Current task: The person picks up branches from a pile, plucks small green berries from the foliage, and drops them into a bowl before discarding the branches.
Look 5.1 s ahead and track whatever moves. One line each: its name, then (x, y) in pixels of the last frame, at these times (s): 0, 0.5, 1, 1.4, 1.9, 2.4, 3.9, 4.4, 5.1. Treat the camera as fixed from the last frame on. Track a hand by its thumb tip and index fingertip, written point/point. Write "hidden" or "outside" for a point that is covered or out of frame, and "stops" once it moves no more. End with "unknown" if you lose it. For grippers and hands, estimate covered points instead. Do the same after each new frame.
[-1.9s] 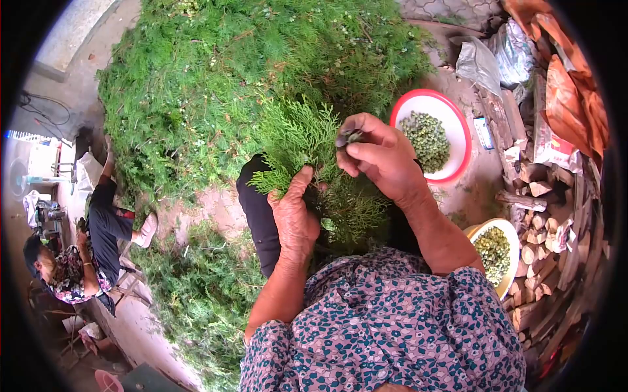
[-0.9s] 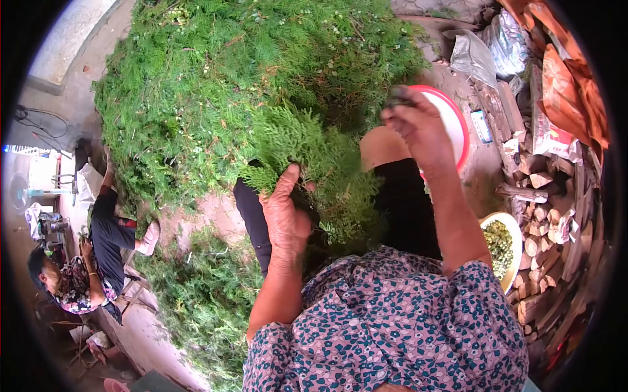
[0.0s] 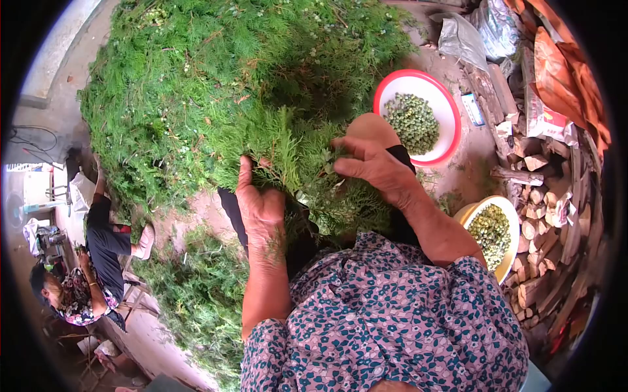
fan-shaped green cypress branch: (304, 169) (327, 175) (323, 181) (315, 179) (316, 180) (318, 184) (325, 182) (311, 173) (289, 160)
left hand: (243, 155)/(256, 148) (262, 168)/(255, 165) (322, 179)/(317, 169) (305, 172)/(302, 170) (308, 174)/(304, 174) (316, 180)/(317, 177) (313, 179)/(312, 178) (278, 174)/(273, 183) (243, 174)/(254, 176)
right hand: (338, 160)/(328, 146) (341, 148)/(332, 141) (331, 156)/(327, 143) (328, 216)/(323, 207) (332, 174)/(335, 159) (318, 174)/(319, 162) (325, 180)/(323, 166) (418, 107)/(410, 104) (450, 114)/(450, 112)

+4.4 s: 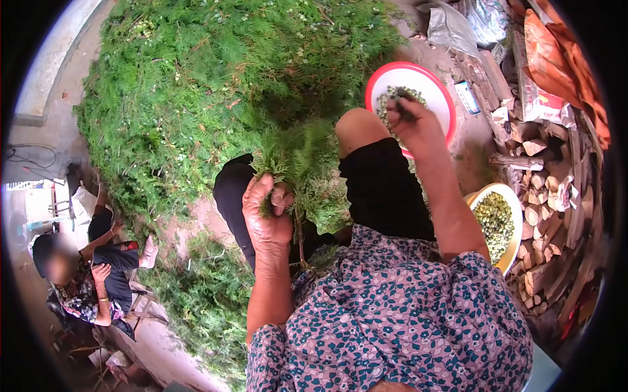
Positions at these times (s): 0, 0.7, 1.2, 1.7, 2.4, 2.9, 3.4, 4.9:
fan-shaped green cypress branch: (299, 171) (277, 161) (288, 134) (273, 106) (280, 72) (220, 108) (173, 353) hidden
left hand: (266, 175)/(262, 184) (233, 177)/(244, 178) (303, 172)/(294, 165) (300, 173)/(289, 159) (266, 164)/(263, 158) (212, 194)/(207, 183) (184, 362)/(180, 360) (216, 85)/(218, 81)
right hand: (406, 97)/(398, 95) (442, 103)/(442, 101) (320, 206)/(311, 183) (327, 155)/(312, 151) (304, 182)/(296, 182) (319, 167)/(313, 168) (322, 163)/(316, 163) (261, 54)/(260, 59)

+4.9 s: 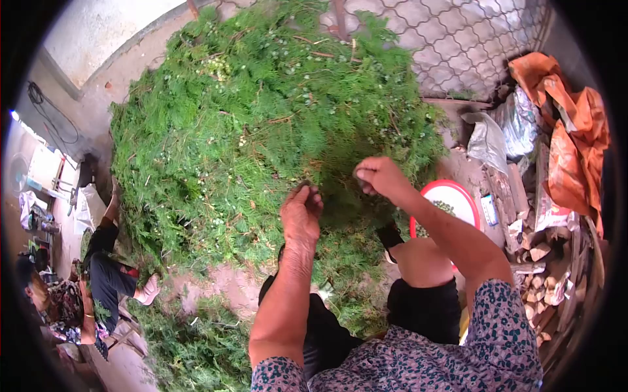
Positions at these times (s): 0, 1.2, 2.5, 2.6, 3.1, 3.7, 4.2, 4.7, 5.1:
green cypress branch with berry clusters: (329, 152) (312, 137) (305, 156) (305, 158) (299, 158) (298, 162) (295, 163) (298, 164) (305, 166)
left hand: (304, 186)/(305, 181) (270, 175)/(270, 170) (314, 171)/(310, 168) (315, 173)/(313, 169) (313, 172)/(308, 166) (310, 176)/(311, 173) (311, 176)/(312, 173) (314, 174)/(313, 172) (321, 176)/(317, 171)
right hand: (359, 174)/(355, 176) (339, 151)/(325, 142) (329, 173)/(323, 162) (325, 172)/(322, 158) (319, 167)/(317, 151) (322, 168)/(318, 164) (321, 174)/(318, 170) (327, 160)/(325, 154) (321, 166)/(324, 171)

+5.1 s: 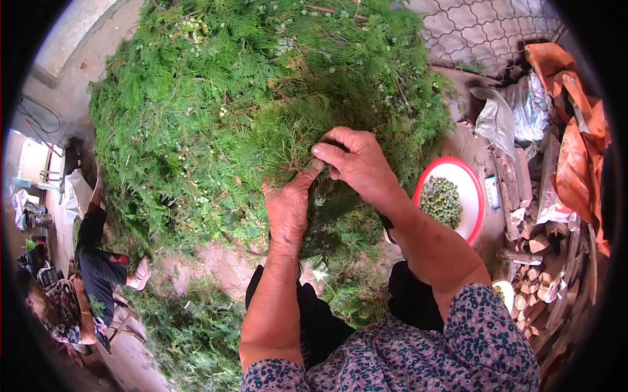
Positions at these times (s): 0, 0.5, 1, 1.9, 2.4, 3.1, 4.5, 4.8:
green cypress branch with berry clusters: (296, 149) (298, 152) (299, 151) (314, 154) (315, 153) (313, 147) stops
handful of small green berries: (330, 140) (334, 140) (334, 156) (337, 148) (341, 155) (366, 137) (347, 151) (338, 160)
left hand: (318, 162)/(312, 154) (299, 152)/(288, 140) (295, 149)/(289, 144) (332, 171)/(317, 144) (350, 173)/(328, 145) (316, 153)/(310, 147) (314, 148)/(314, 149) (318, 152)/(314, 152)
right hand: (318, 149)/(321, 154) (342, 133)/(333, 134) (324, 166)/(322, 154) (332, 158)/(330, 147) (333, 159)/(333, 149) (369, 125)/(360, 118) (335, 160)/(332, 138) (332, 161)/(331, 143)

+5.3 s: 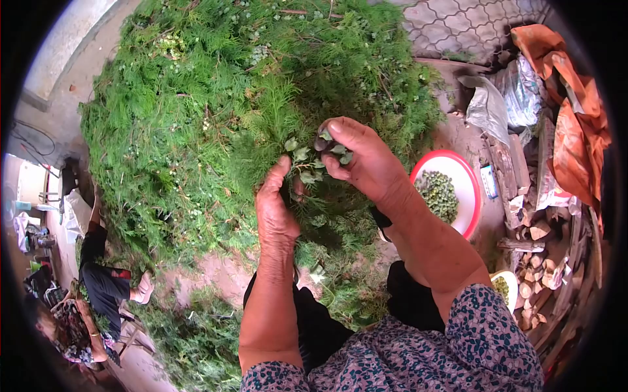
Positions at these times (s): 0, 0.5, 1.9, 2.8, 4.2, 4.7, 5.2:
green cypress branch with berry clusters: (283, 152) (293, 151) (292, 156) (284, 167) (298, 154) (289, 153) (302, 154)
handful of small green berries: (338, 149) (333, 147) (330, 158) (320, 163) (332, 162) (336, 158) (339, 155)
left hand: (284, 159)/(289, 163) (306, 166)/(298, 161) (298, 172)/(291, 161) (280, 173)/(293, 171) (294, 171)/(310, 172) (300, 170)/(299, 164) (311, 177)/(315, 171)
right hand: (333, 129)/(323, 128) (318, 152)/(317, 151) (314, 165)/(318, 152) (307, 175)/(307, 164) (312, 174)/(315, 170) (347, 135)/(342, 135) (322, 159)/(322, 168)

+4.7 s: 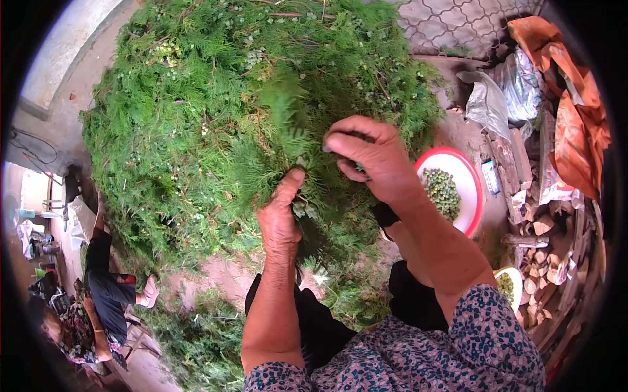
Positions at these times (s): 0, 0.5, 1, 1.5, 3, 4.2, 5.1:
green cypress branch with berry clusters: (283, 157) (295, 157) (290, 162) (293, 157) (329, 169) (321, 150) (335, 154)
handful of small green berries: (328, 160) (331, 157) (334, 153) (339, 153) hidden hidden hidden
left hand: (294, 172)/(294, 167) (305, 179)/(309, 173) (297, 176)/(310, 183) (292, 169)/(297, 166) (309, 168)/(327, 171) (349, 176)/(347, 169) (356, 183)/(356, 180)
right hand: (337, 137)/(333, 137) (314, 161)/(315, 170) (320, 164)/(310, 151) (315, 165)/(312, 147) (478, 183)/(477, 174) (360, 175)/(363, 163) (358, 148)/(361, 146)

